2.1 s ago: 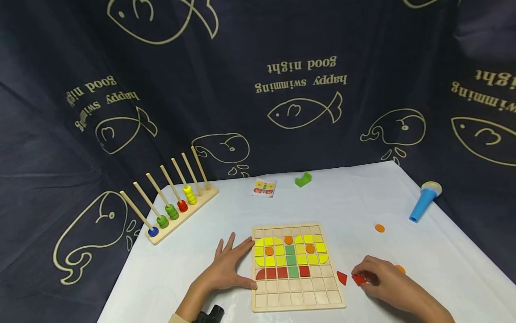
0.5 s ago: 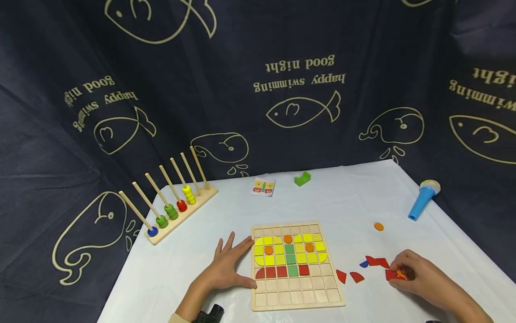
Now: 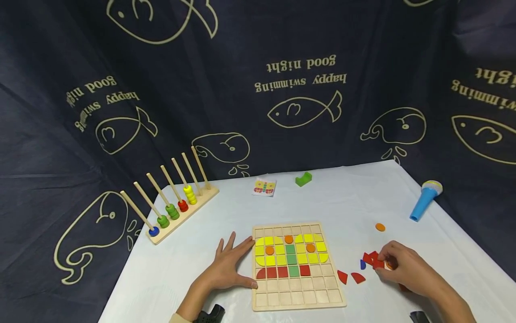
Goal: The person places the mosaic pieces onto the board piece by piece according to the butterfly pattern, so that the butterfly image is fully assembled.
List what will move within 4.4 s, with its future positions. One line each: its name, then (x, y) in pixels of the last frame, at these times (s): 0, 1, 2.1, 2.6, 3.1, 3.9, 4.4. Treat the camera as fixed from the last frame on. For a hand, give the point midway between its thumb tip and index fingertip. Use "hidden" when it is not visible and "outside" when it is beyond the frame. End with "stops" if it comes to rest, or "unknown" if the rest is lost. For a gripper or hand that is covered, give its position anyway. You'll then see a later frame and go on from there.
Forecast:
red square tile: (378, 264) (326, 265) (316, 269) stops
red quarter-circle tile: (343, 277) (343, 277) (343, 277) (342, 276) (348, 271) (326, 267) (327, 269)
right hand: (379, 269) (327, 269) (344, 266) (342, 279) (344, 276) (325, 272) (336, 269)

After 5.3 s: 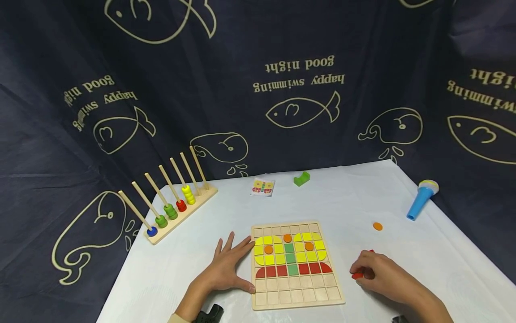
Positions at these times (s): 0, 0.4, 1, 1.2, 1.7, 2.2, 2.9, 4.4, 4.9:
red quarter-circle tile: (357, 275) (357, 276) (349, 268) (335, 269) (301, 273) (275, 279) (259, 283) stops
right hand: (356, 281) (354, 283) (348, 275) (335, 274) (302, 277) (274, 282) (255, 290) (257, 290) (267, 282)

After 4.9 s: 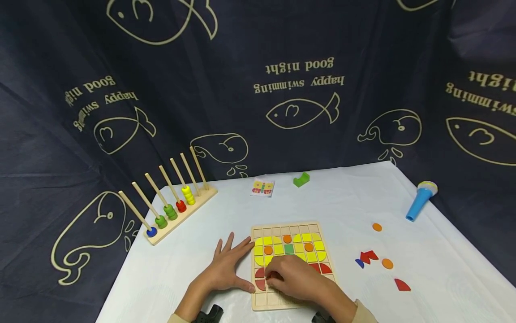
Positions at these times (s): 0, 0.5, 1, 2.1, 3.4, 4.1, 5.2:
red quarter-circle tile: (364, 257) (366, 259) (367, 261) (369, 260) (369, 260) (369, 260) (375, 261)
orange round tile: (377, 227) (377, 227) (377, 227) (374, 230) (295, 267) (272, 285) (271, 285)
right hand: (266, 282) (329, 258) (361, 265) (376, 233) (292, 271) (269, 289) (368, 265)

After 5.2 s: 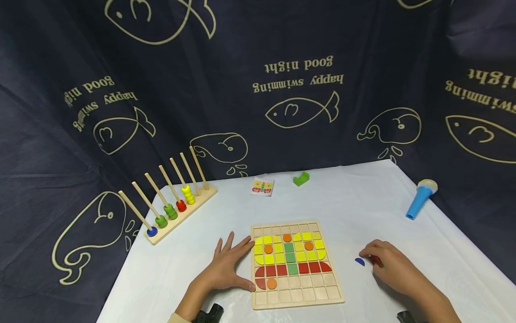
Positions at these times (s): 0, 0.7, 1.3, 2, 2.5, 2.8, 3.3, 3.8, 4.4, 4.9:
red quarter-circle tile: (375, 259) (362, 257) (304, 272) (282, 283) stops
blue semicircle tile: (360, 261) (360, 261) (360, 261) (360, 261) (360, 261) (360, 262) (360, 262) (358, 268) (363, 276) (359, 278)
right hand: (367, 263) (359, 262) (303, 277) (279, 289) (290, 280) (328, 263) (359, 268) (359, 274) (361, 276) (358, 280)

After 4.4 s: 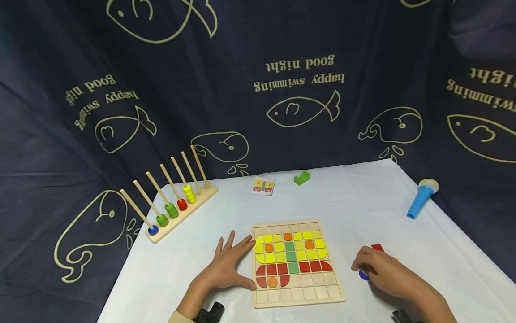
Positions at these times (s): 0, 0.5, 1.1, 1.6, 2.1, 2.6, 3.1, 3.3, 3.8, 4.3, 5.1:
red quarter-circle tile: (377, 248) (377, 248) (377, 248) (377, 248) (377, 248) (377, 248) (377, 248) (377, 248) (377, 248) (375, 249) (349, 255)
blue semicircle tile: (364, 275) (359, 277) (346, 270) (308, 274) (296, 278) stops
right hand: (362, 275) (359, 279) (345, 275) (307, 279) (294, 286) (293, 283) (283, 285) (283, 285) (327, 263) (372, 253) (345, 258)

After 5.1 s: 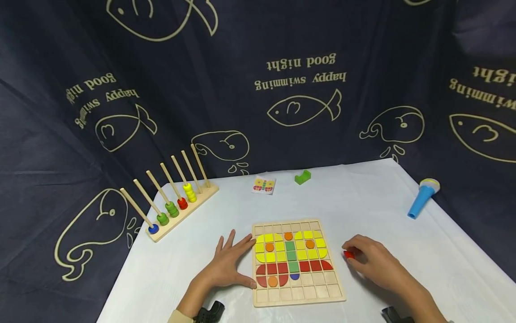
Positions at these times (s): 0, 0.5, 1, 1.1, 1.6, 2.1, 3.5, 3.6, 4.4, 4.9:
red quarter-circle tile: (349, 255) (317, 270) (308, 278) stops
orange round tile: (394, 262) (394, 262) (394, 262) (394, 262) (394, 262) hidden (361, 261) (356, 261) (321, 278) (319, 278)
right hand: (346, 258) (314, 275) (305, 284) (305, 283) (319, 272) (362, 259) (358, 264) (352, 265) (318, 281) (316, 280)

